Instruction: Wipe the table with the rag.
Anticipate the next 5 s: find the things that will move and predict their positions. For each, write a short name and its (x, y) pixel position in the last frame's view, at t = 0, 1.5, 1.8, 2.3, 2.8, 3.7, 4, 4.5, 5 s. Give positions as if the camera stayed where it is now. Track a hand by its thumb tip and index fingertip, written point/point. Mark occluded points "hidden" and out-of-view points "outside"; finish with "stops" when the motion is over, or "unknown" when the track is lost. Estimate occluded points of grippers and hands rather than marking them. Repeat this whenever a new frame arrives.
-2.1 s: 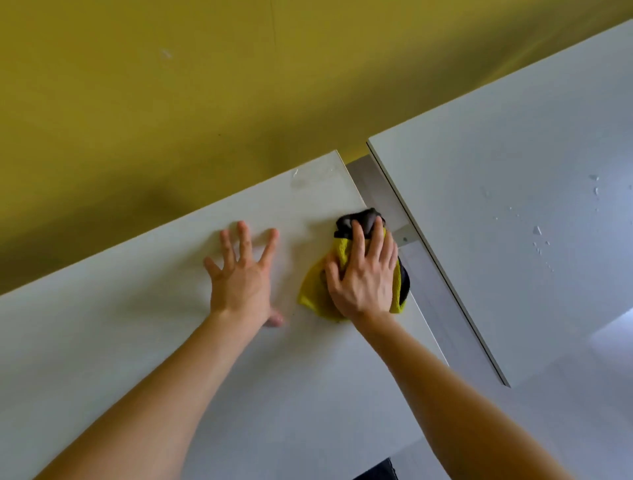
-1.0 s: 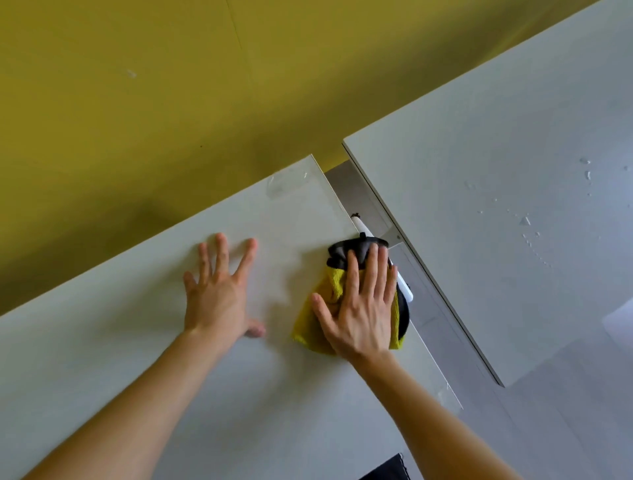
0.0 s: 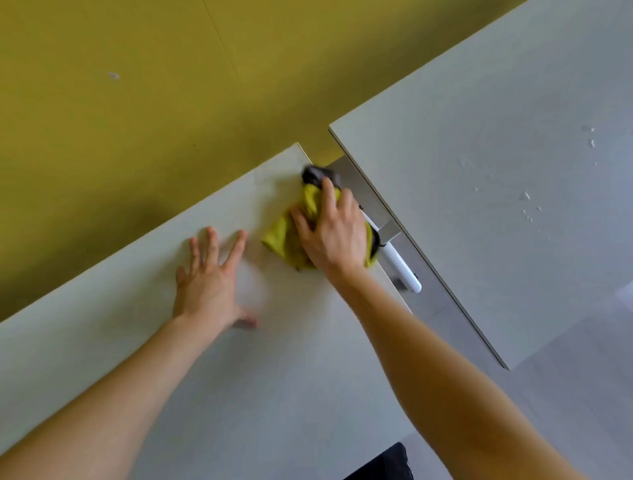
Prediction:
yellow and black rag: (318, 223) (398, 338) (380, 308) (441, 395) (502, 380) (360, 443) (416, 405) (423, 401) (423, 402)
left hand: (265, 321)/(240, 222) (345, 407)/(317, 291) (342, 411)/(317, 295) (337, 404)/(315, 297) (334, 429)/(324, 347) (307, 410)/(319, 372) (312, 427)/(332, 389) (309, 425)/(331, 391) (308, 423)/(332, 394)
right hand: (298, 208)/(330, 184) (382, 317)/(405, 297) (362, 294)/(387, 266) (432, 380)/(451, 344) (503, 387)/(525, 342) (343, 436)/(388, 444) (400, 400)/(446, 407) (404, 393)/(460, 402) (404, 397)/(457, 400)

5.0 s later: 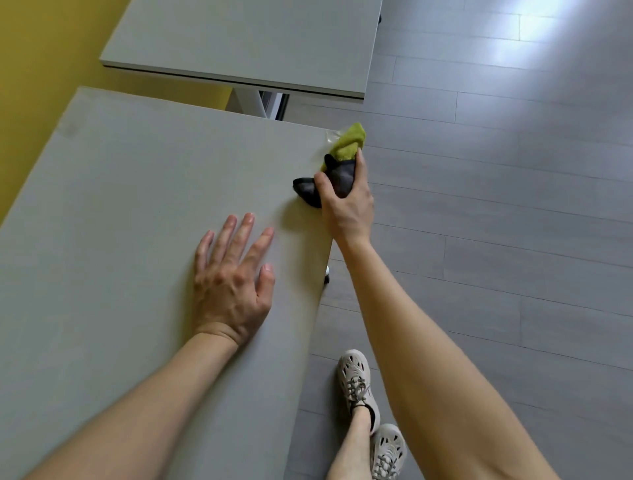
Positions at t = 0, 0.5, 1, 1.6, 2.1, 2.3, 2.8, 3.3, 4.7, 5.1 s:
yellow and black rag: (336, 168) (340, 161) (335, 180) (315, 255) (299, 332) (300, 339) (302, 340) (289, 380) outside outside
left hand: (267, 260)/(266, 223) (262, 258)/(267, 222) (260, 257)/(268, 222) (250, 267)/(259, 246) (219, 402)/(227, 361) (221, 404)/(228, 361) (223, 405)/(229, 362) outside/(201, 468) outside outside
right hand: (316, 172)/(356, 144) (321, 167)/(355, 138) (318, 185)/(354, 154) (293, 261)/(336, 222) (277, 342)/(326, 290) (280, 359)/(322, 303) (280, 361)/(322, 300) (265, 400)/(313, 335) outside outside

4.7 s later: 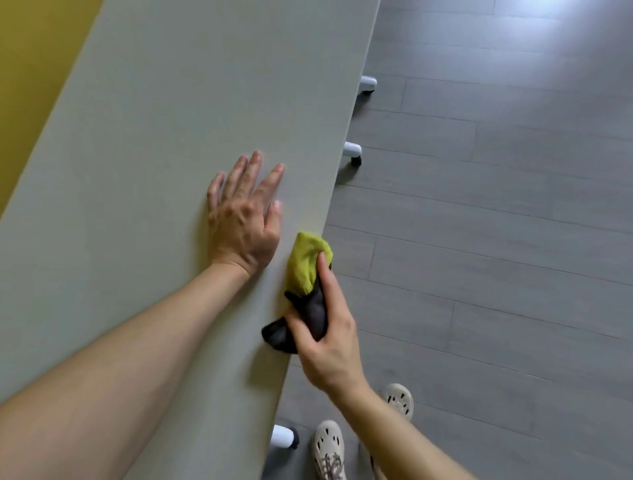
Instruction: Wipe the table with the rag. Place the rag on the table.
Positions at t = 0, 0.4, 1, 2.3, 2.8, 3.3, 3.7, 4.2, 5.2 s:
yellow and black rag: (304, 294) (295, 300) (278, 371) outside outside outside outside outside outside
left hand: (276, 202)/(278, 164) (260, 223)/(266, 202) (215, 414)/(223, 372) outside outside outside outside outside outside
right hand: (285, 312)/(314, 249) (277, 324)/(311, 263) (257, 395)/(293, 336) outside outside outside outside outside outside

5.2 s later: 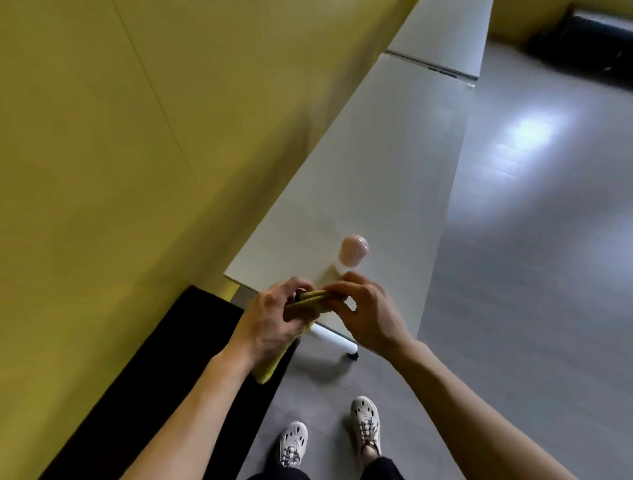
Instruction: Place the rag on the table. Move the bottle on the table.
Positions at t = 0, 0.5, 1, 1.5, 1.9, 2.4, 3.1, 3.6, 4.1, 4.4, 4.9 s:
yellow and black rag: (297, 315) (298, 291) (278, 302) (259, 280) (258, 279) (256, 277) (299, 298) (299, 306) (304, 308) (366, 332) (387, 346)
left hand: (317, 314)/(315, 291) (262, 298)/(228, 306) (278, 301)/(276, 294) (263, 278)/(260, 277) (256, 266)/(235, 302) (253, 270)/(225, 294) (295, 292)/(270, 315) (299, 300)/(275, 324) (306, 301)/(280, 326) (363, 325)/(338, 352) (383, 341)/(362, 365)
right hand: (327, 297)/(322, 291) (316, 275)/(303, 276) (266, 261)/(257, 261) (293, 239)/(283, 234) (281, 252)/(260, 239) (280, 260)/(261, 247) (276, 252)/(260, 244) (362, 255)/(348, 248) (365, 273)/(352, 251) (367, 280)/(351, 250) (366, 279)/(351, 250)

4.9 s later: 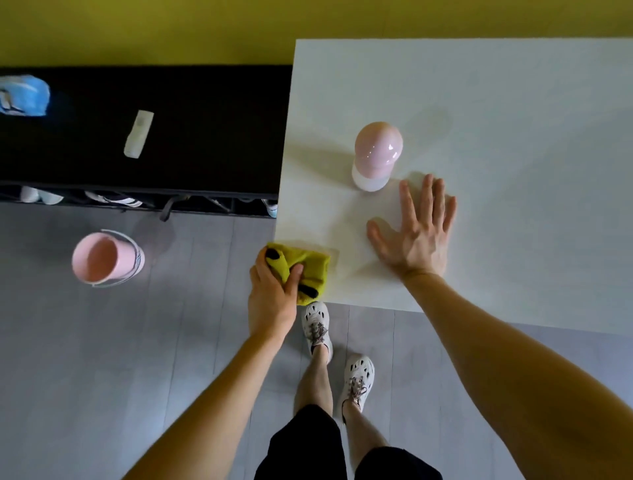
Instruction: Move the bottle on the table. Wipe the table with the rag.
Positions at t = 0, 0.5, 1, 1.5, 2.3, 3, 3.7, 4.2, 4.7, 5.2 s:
yellow and black rag: (298, 272) (307, 177) (317, 86) (310, 125) (355, 39) (370, 50) (317, 61) (307, 63) (301, 65) (371, 66)
left hand: (298, 263)/(267, 248) (308, 166)/(278, 161) (315, 70)/(287, 75) (309, 112)/(285, 113) (375, 67)/(354, 1) (335, 58)/(314, 39) (310, 109)/(284, 94) (313, 104)/(288, 92) (314, 104)/(290, 95) (311, 107)/(286, 91)
right hand: (376, 219)/(412, 182) (396, 206)/(411, 181) (391, 95)/(403, 63) (392, 95)/(404, 63) (394, 96)/(404, 70) (386, 28)/(394, 29) (299, 57)/(307, 45) (283, 48)/(304, 48) (282, 46)/(300, 47) (352, 44)/(371, 48)

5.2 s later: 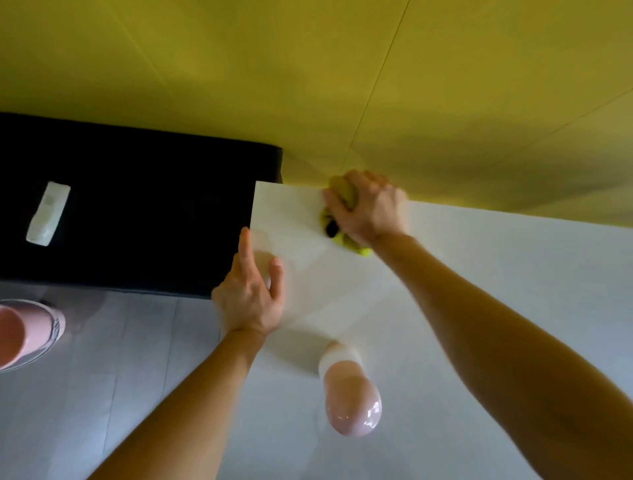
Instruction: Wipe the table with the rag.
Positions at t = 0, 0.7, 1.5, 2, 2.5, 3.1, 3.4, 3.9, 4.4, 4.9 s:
yellow and black rag: (346, 215) (368, 216) (400, 226) (491, 237) (559, 240) (563, 241) (424, 224) outside (593, 245) (534, 236)
left hand: (274, 259)/(244, 231) (278, 259)/(278, 230) (371, 246)/(339, 222) (394, 263)/(362, 238) (393, 263)/(361, 237) (398, 261)/(367, 237) (396, 260)/(366, 237) (550, 297)/(537, 261) (544, 296)/(532, 262) (550, 293)/(537, 261)
right hand: (326, 191)/(346, 190) (355, 187)/(374, 198) (391, 201)/(404, 203) (491, 208)/(499, 214) (557, 208)/(568, 216) (565, 206)/(571, 221) (418, 197)/(431, 207) outside (589, 220)/(596, 224) (527, 211)/(535, 218)

